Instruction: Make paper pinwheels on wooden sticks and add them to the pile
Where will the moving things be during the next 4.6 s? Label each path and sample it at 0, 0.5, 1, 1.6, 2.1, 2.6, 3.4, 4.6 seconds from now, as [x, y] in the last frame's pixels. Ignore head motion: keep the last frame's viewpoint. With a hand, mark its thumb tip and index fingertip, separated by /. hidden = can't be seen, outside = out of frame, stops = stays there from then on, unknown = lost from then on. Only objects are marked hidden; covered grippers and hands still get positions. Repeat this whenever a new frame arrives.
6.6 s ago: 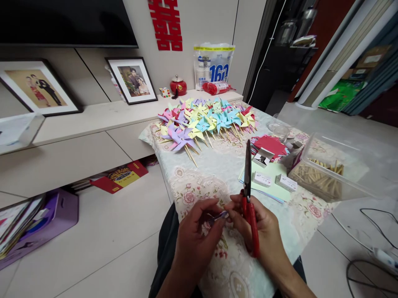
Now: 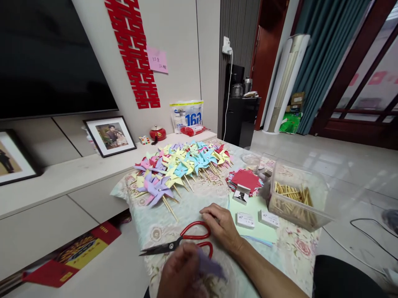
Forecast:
purple pinwheel paper: [210, 266] [210, 192] [216, 193] [217, 195] [217, 192] [216, 190] [218, 197] [220, 196]
left hand: [197, 234]/[197, 240] [208, 190]/[204, 193] [215, 192]/[210, 187] [216, 189]/[222, 194] [221, 192]/[219, 193] [216, 190]/[215, 193] [218, 193]/[216, 195] [218, 196]/[217, 196]
right hand: [205, 215]/[200, 217] [222, 191]/[222, 187] [222, 193]/[219, 182] [223, 190]/[221, 190] [224, 188]/[219, 188] [223, 192]/[222, 188] [223, 196]/[221, 183] [222, 199]/[218, 192]

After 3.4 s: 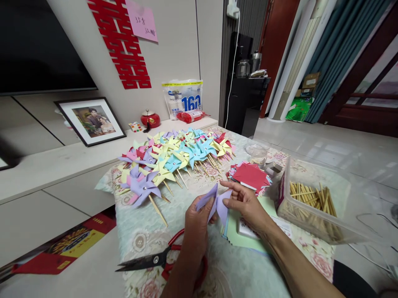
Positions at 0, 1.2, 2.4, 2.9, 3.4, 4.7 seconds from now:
purple pinwheel paper: [215, 201] [217, 201] [220, 201] [218, 203] [221, 207] [211, 199]
left hand: [215, 198]/[212, 198] [215, 201]/[214, 201] [222, 201]/[219, 195] [222, 202]/[220, 195] [223, 205]/[221, 200] [214, 198]/[212, 190]
right hand: [222, 202]/[220, 183] [220, 206]/[215, 196] [226, 196]/[224, 185] [224, 199]/[222, 189] [229, 193]/[225, 187] [221, 198]/[220, 193]

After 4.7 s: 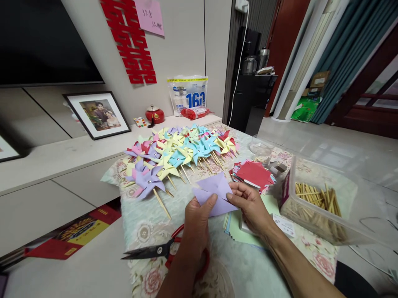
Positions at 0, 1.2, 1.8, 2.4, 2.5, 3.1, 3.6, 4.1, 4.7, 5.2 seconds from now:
purple pinwheel paper: [215, 195] [215, 193] [216, 195] [216, 195] [216, 195] [219, 201] [224, 203] [226, 205] [227, 193] [218, 198]
left hand: [218, 194]/[216, 186] [220, 198]/[217, 192] [224, 199]/[221, 192] [224, 199]/[223, 194] [224, 200]/[223, 195] [221, 205]/[221, 204] [219, 211]/[217, 213] [220, 211]/[220, 211] [231, 201]/[227, 190] [221, 200]/[218, 192]
right hand: [226, 194]/[224, 189] [223, 203]/[222, 206] [223, 201]/[226, 206] [224, 202]/[228, 207] [225, 202]/[228, 207] [237, 187]/[235, 168] [225, 210]/[222, 175] [226, 212]/[220, 177] [230, 199]/[231, 168] [229, 199]/[227, 171]

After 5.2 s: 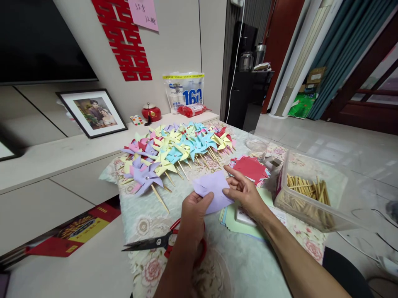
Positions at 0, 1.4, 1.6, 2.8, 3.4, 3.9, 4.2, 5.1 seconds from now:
purple pinwheel paper: [213, 191] [207, 191] [208, 190] [212, 192] [212, 191] [214, 198] [217, 198] [225, 189]
left hand: [217, 192]/[214, 186] [212, 192]/[210, 188] [212, 194]/[210, 188] [216, 198]/[216, 196] [217, 198]/[217, 195] [214, 204]/[215, 205] [211, 206]/[211, 208] [211, 176]/[217, 181]
right hand: [224, 191]/[223, 166] [219, 201]/[214, 201] [218, 200]/[217, 203] [221, 199]/[224, 205] [219, 199]/[223, 204] [223, 194]/[220, 168] [219, 205]/[214, 174] [226, 192]/[226, 165]

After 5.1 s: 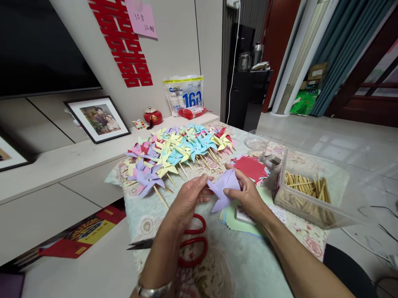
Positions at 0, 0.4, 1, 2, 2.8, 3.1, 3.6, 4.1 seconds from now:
purple pinwheel paper: [223, 189] [222, 187] [207, 191] [210, 193] [212, 195] [213, 195] [211, 195] [214, 203]
left hand: [209, 175]/[215, 181] [224, 190]/[221, 186] [207, 192]/[205, 195] [212, 196]/[212, 194] [216, 200]/[214, 202] [216, 200]/[214, 203] [214, 200]/[214, 200] [211, 209]/[209, 210]
right hand: [224, 191]/[224, 165] [222, 190]/[223, 166] [220, 191]/[217, 182] [215, 200]/[218, 205] [218, 201]/[223, 205] [219, 201]/[223, 205] [216, 197]/[222, 202] [217, 203]/[212, 177]

